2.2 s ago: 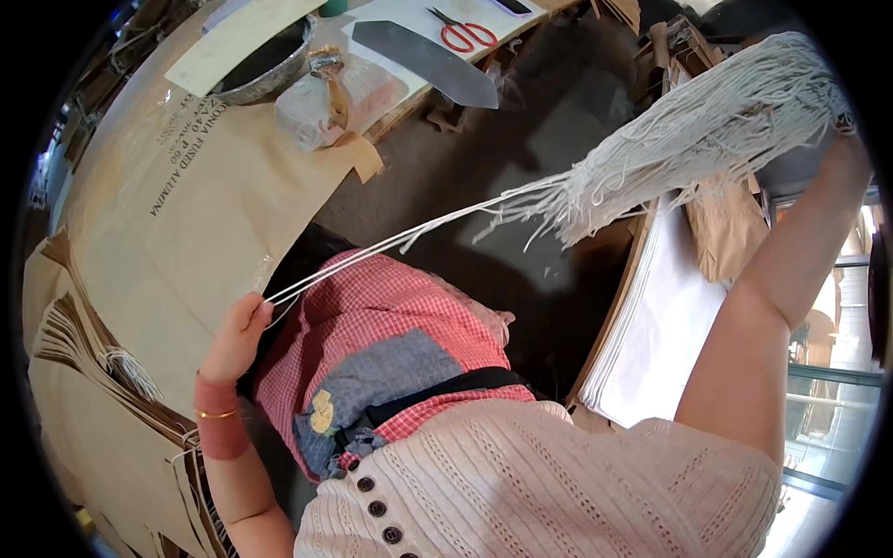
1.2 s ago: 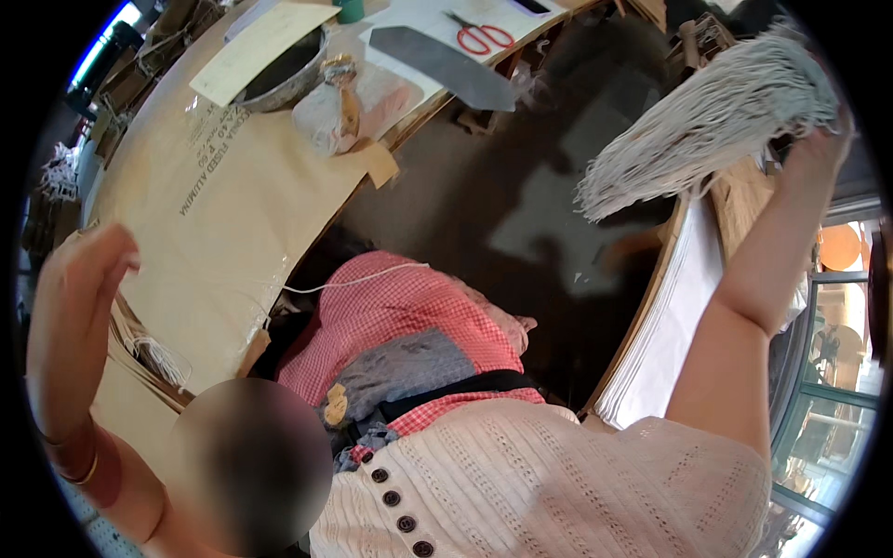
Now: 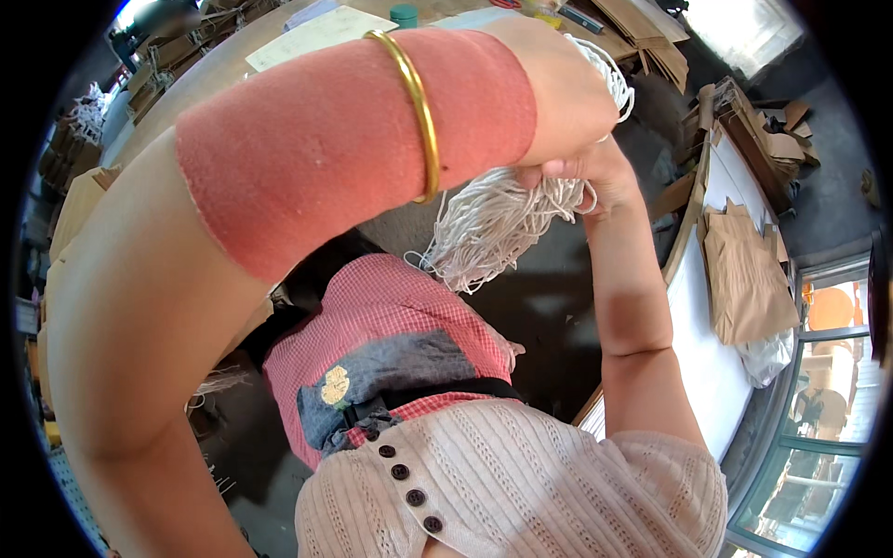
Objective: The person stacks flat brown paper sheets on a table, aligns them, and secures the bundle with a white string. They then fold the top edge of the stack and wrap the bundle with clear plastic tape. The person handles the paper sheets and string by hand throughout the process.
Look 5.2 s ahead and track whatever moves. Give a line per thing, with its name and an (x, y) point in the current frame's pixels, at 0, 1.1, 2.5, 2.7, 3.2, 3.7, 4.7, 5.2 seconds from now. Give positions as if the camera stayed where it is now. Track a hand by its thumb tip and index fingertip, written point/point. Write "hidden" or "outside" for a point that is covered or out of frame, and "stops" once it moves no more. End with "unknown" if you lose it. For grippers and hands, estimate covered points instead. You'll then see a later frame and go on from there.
bundle of white strings: (516, 195) (695, 331) (640, 358) (649, 371) (655, 381) (638, 348) stops
left hand: (531, 148)/(530, 134) (399, 187)/(464, 147) (227, 356)/(219, 340) (229, 352)/(224, 338) (232, 336)/(227, 323) (242, 331)/(238, 317) (378, 219)/(344, 158) (440, 169)/(443, 129)
right hand: (550, 169)/(525, 119) (752, 343)/(744, 330) (736, 396)/(730, 412) (726, 417)/(719, 437) (721, 451)/(710, 460) (722, 415)/(695, 414) (378, 190)/(305, 194) (464, 182)/(432, 160)

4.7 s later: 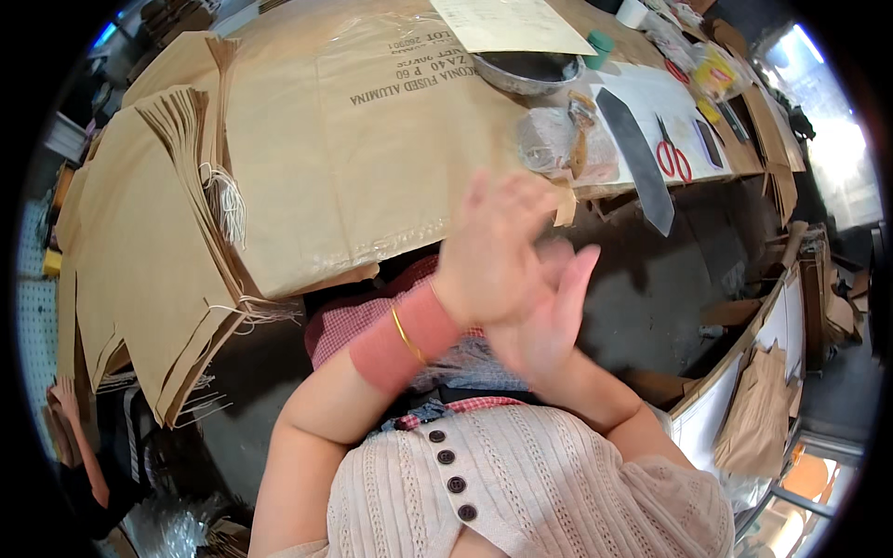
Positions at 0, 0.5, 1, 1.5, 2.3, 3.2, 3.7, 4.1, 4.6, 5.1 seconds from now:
left hand: (564, 270)/(541, 182) (632, 253)/(633, 204) (627, 270)/(628, 244) (615, 238)/(625, 231) (571, 263)/(569, 248) (558, 256)/(559, 245) (530, 229)/(543, 233) (469, 198)/(510, 196) (416, 174)/(516, 185) (377, 186)/(513, 190)
right hand: (587, 251)/(486, 196) (646, 277)/(607, 224) (684, 266)/(628, 216) (676, 295)/(647, 226) (700, 227)/(628, 159) (689, 226)/(603, 160) (546, 243)/(554, 229) (550, 252)/(560, 247) (519, 231)/(532, 213) (588, 203)/(562, 239)

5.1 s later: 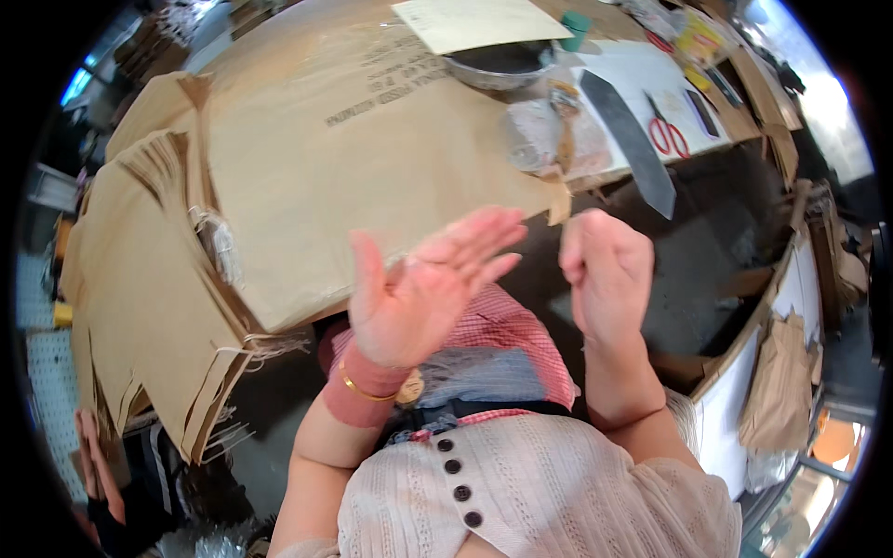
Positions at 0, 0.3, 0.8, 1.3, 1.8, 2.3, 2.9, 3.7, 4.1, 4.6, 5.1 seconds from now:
left hand: (351, 227)/(497, 208) (493, 258)/(494, 222) (475, 242)/(479, 234) (552, 266)/(557, 252) (531, 252)/(534, 247) (517, 225)/(515, 224) (550, 273)/(559, 252) (354, 316)/(347, 282) (361, 323)/(343, 351) (306, 345)/(288, 339) (318, 286)/(280, 257)
right hand: (580, 214)/(556, 255) (583, 205)/(502, 218) (594, 212)/(481, 223) (560, 223)/(489, 237) (575, 224)/(489, 235) (572, 229)/(479, 239) (639, 258)/(631, 241) (512, 268)/(522, 268) (409, 300)/(395, 265) (359, 327)/(317, 297) (456, 251)/(440, 223)

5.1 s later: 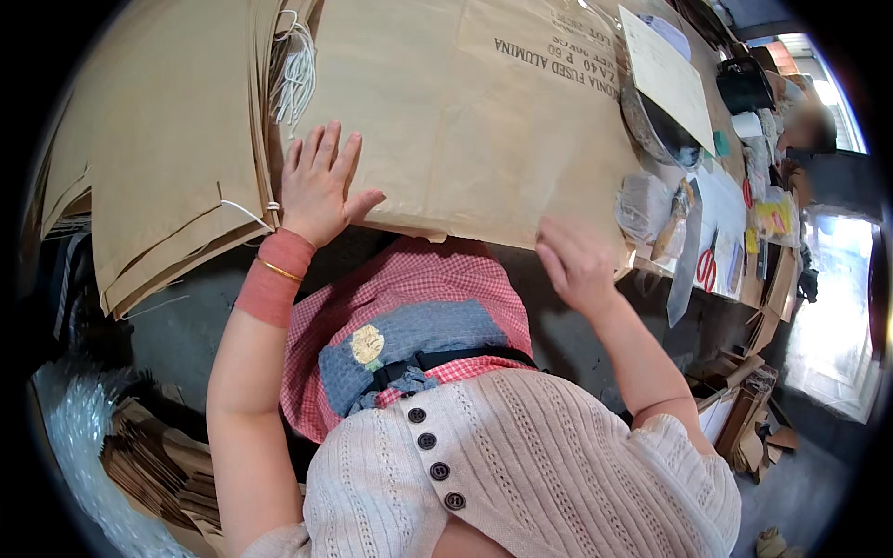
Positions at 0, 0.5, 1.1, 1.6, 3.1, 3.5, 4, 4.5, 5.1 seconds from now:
left hand: (375, 189)/(354, 132) (377, 203)/(347, 152) (408, 246)/(411, 238) (69, 390)/(70, 319) unknown
right hand: (537, 254)/(542, 222) (525, 266)/(521, 203) (519, 231)/(520, 190) (78, 437)/(66, 408) (74, 472)/(67, 457) (72, 456)/(71, 454) (69, 458)/(70, 453) (79, 474)/(78, 471) unknown

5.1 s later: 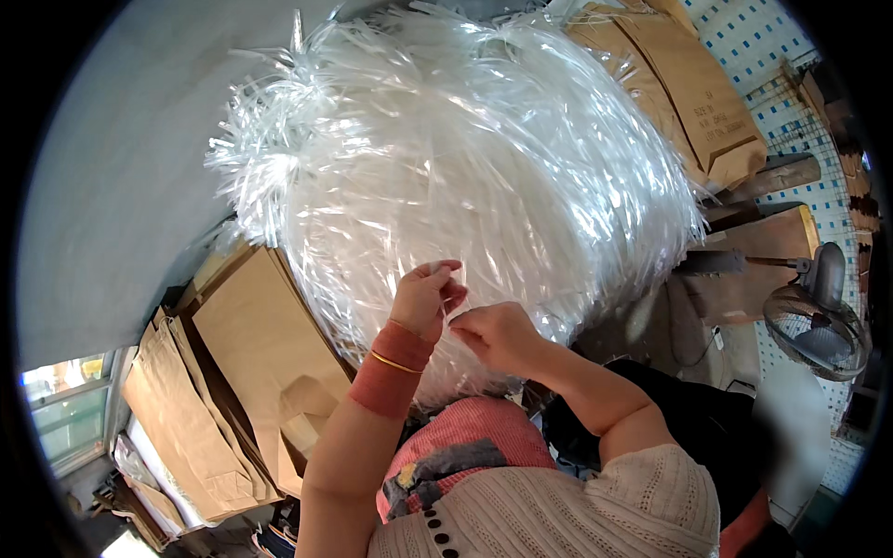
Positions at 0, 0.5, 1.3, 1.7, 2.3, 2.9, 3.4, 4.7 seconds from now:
clear plastic strip: (445, 310) (371, 350) hidden outside outside outside outside outside
clear plastic strip: hidden (442, 409) (383, 483) (351, 539) (323, 549) outside outside outside
left hand: (445, 268)/(459, 271) (344, 466)/(360, 465) outside outside outside outside outside outside
right hand: (463, 327)/(461, 321) (516, 187)/(520, 186) (361, 557)/(355, 557) outside outside outside outside outside

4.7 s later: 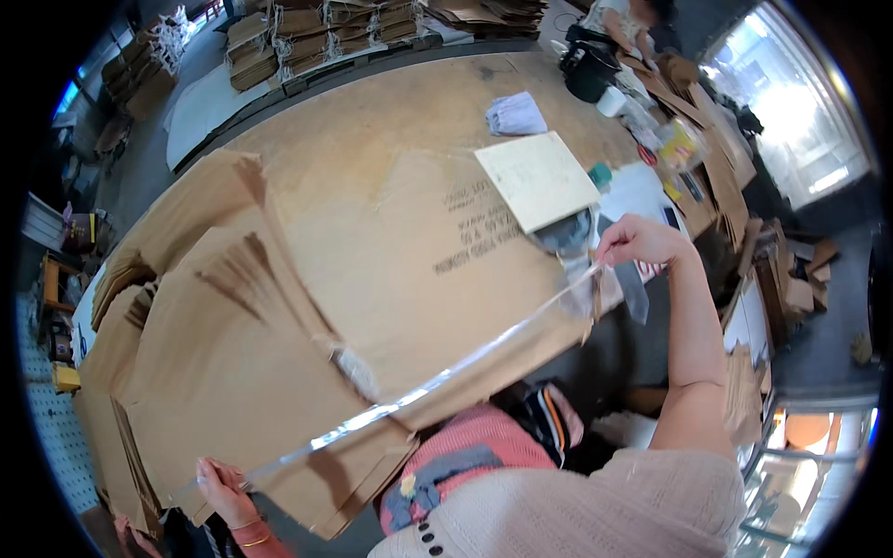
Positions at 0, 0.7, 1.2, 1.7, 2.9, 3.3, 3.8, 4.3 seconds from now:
stack of brown paper bags: (244, 384) (244, 384) (244, 384) (253, 380) (221, 410) (296, 462) (318, 459) (352, 403)
clear plastic strip: (412, 398) (414, 180) (308, 337) stops
left hand: (200, 455)/(215, 469) (298, 207)/(301, 213) (353, 294)/(335, 275) (241, 452)/(233, 461) (328, 448)/(335, 430) (381, 470)/(358, 463) (273, 508)/(270, 509) (299, 476)/(268, 458)
right hand: (604, 259)/(596, 259) (545, 125)/(544, 125) (527, 166)/(519, 162) (303, 348)/(304, 308) (163, 390)/(144, 364) (308, 428)/(301, 428) (386, 358)/(375, 356) (375, 371)/(339, 352)

